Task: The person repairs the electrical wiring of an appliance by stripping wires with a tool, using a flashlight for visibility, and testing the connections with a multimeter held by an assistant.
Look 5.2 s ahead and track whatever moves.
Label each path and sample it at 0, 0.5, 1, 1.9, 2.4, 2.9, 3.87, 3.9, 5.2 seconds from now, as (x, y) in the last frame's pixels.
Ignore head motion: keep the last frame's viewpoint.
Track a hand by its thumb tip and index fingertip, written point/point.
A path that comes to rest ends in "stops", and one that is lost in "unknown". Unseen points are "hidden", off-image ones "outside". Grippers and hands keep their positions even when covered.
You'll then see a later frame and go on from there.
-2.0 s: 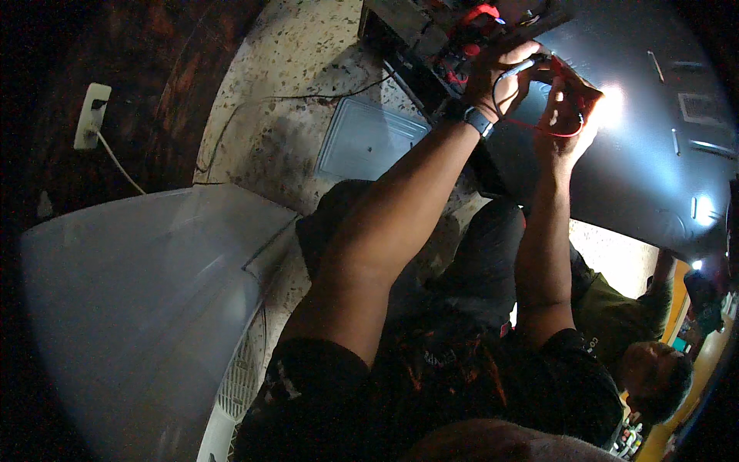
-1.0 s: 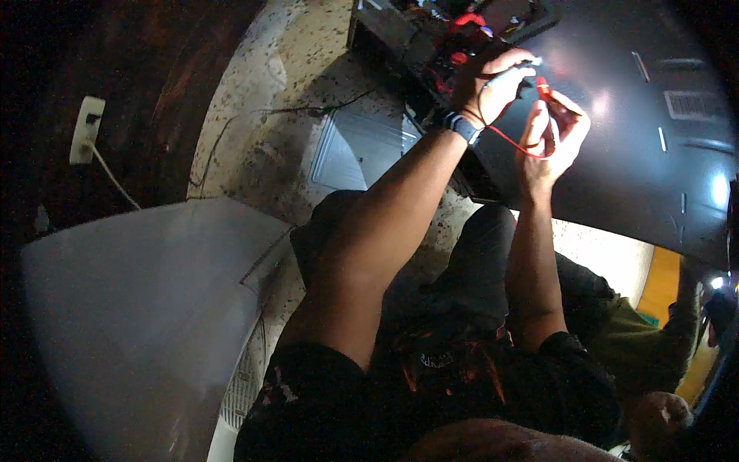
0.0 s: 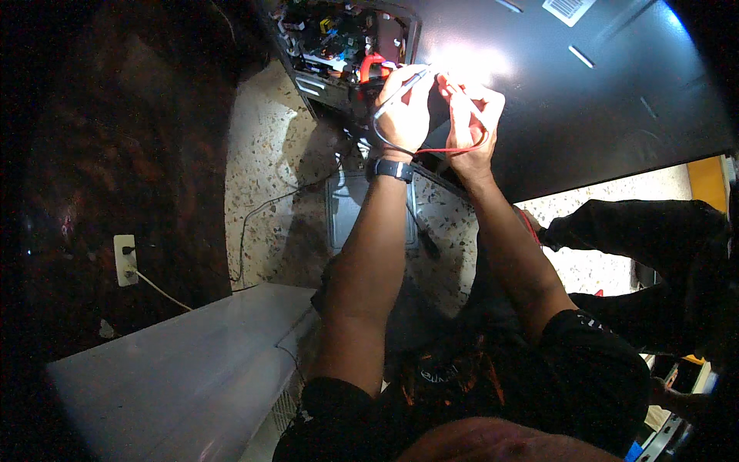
gray test probe with black lead: (401, 91) (401, 94) (404, 97) (408, 100) (410, 102) (416, 102) (438, 95) (439, 95) (450, 90)
gray test probe with red lead: (466, 102) (469, 103) (471, 102) (470, 100) (469, 106) (468, 107) (476, 103) (479, 103) (486, 98)
left hand: (428, 78)/(424, 70) (429, 79)/(423, 72) (427, 80)/(424, 71) (426, 83)/(424, 72) (436, 84)/(428, 74) (435, 84)/(428, 74) (446, 89)/(440, 79) (449, 88)/(442, 77) (445, 73)/(439, 70)
right hand: (456, 98)/(463, 89) (451, 99)/(461, 89) (440, 104)/(450, 84) (443, 96)/(445, 83) (443, 98)/(457, 90) (441, 99)/(455, 91) (450, 91)/(469, 90) (453, 91)/(471, 90) (457, 88)/(477, 86)

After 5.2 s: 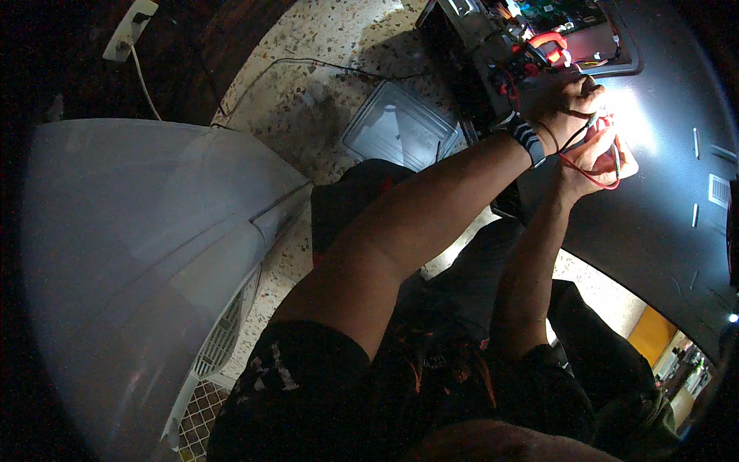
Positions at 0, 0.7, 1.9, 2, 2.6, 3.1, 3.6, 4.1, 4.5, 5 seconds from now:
gray test probe with black lead: (592, 119) (596, 117) (587, 114) (586, 113) (595, 114) (595, 113) (599, 113) (602, 108) (586, 102) (587, 104)
left hand: (601, 106)/(599, 99) (603, 110)/(602, 99) (597, 120)/(597, 109) (598, 120)/(600, 105) (604, 116)/(598, 105) (602, 116)/(601, 104) (608, 122)/(602, 103) (610, 112)/(605, 101) (597, 104)/(598, 98) (597, 113)/(599, 101)

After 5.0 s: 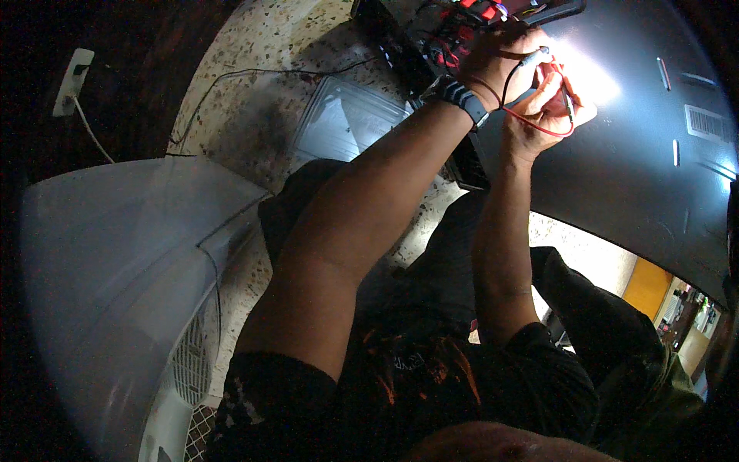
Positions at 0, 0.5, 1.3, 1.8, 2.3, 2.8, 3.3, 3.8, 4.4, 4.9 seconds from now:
red and black clamp multimeter: (468, 21) (468, 21) (468, 21) (468, 21) (465, 18) (454, 15) (457, 9) (460, 11) (482, 120) (590, 111)
gray test probe with black lead: (531, 57) (542, 60) (545, 62) (542, 59) (530, 58) (524, 56) (522, 54) (520, 52) (513, 48) (503, 43)
left hand: (544, 64)/(543, 51) (553, 64)/(549, 53) (557, 73)/(548, 51) (549, 61)/(545, 51) (537, 54)/(542, 46) (532, 57)/(538, 47) (533, 55)/(538, 46) (529, 56)/(542, 45) (529, 52)/(537, 44) (527, 47)/(528, 40)
right hand: (547, 73)/(563, 78) (555, 76)/(565, 77) (552, 73)/(568, 84) (555, 76)/(567, 83) (460, 77)/(464, 72) (440, 24)/(456, 22) (443, 10)/(469, 12) (448, 4)/(484, 10) (467, 121)/(478, 126) (564, 133)/(580, 115)

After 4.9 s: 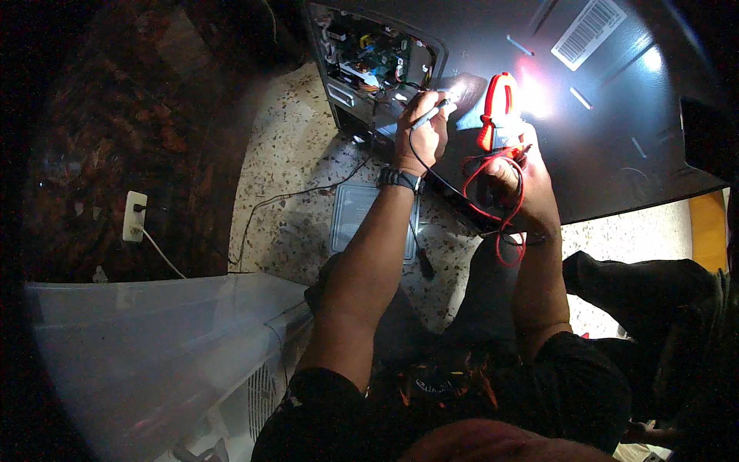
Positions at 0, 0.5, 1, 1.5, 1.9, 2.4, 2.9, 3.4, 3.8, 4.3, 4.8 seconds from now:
red and black clamp multimeter: (500, 129) (520, 116) (495, 111) (496, 109) (515, 104) (531, 130) (536, 128) (536, 128) (551, 120) (486, 110) (529, 90)
gray test probe with black lead: (428, 114) (433, 113) (430, 113) (429, 111) (426, 114) (423, 115) (422, 115) (417, 115) (417, 119) (410, 123) (421, 111)
left hand: (446, 106)/(444, 99) (447, 111)/(447, 100) (452, 107)/(443, 98) (448, 113)/(444, 101) (445, 110)/(446, 99) (446, 106)/(443, 97) (444, 107)/(443, 98) (438, 104)/(438, 97) (440, 106)/(437, 97) stops
right hand: (484, 164)/(503, 135) (507, 144)/(537, 116) (488, 136)/(508, 111) (495, 132)/(507, 113) (511, 123)/(520, 105) (490, 149)/(499, 128) (466, 208)/(498, 184) (479, 169)/(544, 147) (508, 182)/(552, 137) (510, 170)/(519, 125) (550, 123)/(519, 114)

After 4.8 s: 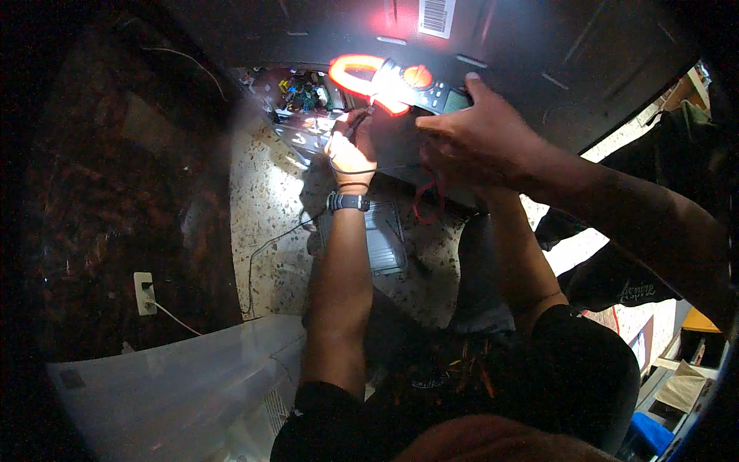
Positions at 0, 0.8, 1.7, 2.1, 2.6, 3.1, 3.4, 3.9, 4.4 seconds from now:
gray test probe with red lead: hidden hidden hidden hidden hidden hidden hidden (480, 228) (475, 206)
right hand: (470, 94)/(432, 99) (451, 81)/(418, 102) (446, 128)/(442, 105) (460, 133)/(442, 112) (456, 124)/(448, 98) (457, 88)/(433, 106) (457, 105)/(437, 111) (467, 128)/(463, 101) (434, 135)/(439, 118)

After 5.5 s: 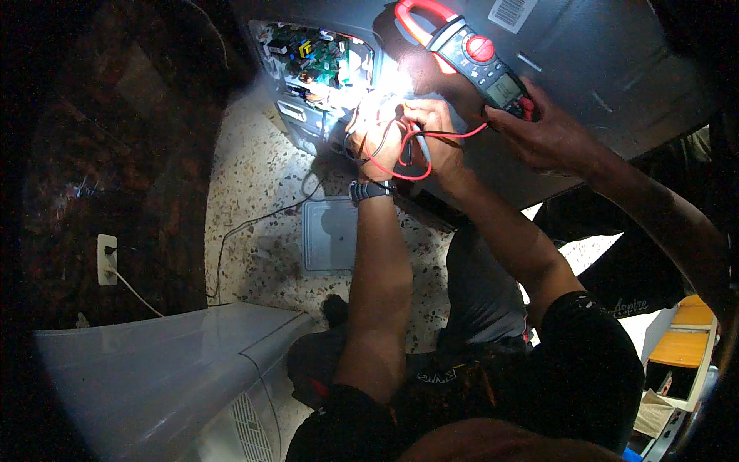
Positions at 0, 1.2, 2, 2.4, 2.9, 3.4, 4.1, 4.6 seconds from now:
gray test probe with red lead: (421, 143) (415, 137) (405, 134) (404, 133) (409, 133) (405, 131) (400, 132) (413, 130)
right hand: (406, 130)/(407, 110) (396, 122)/(393, 110) (393, 116)/(400, 100) (393, 119)/(398, 100) (394, 120)/(400, 99) (394, 116)/(400, 98) stops

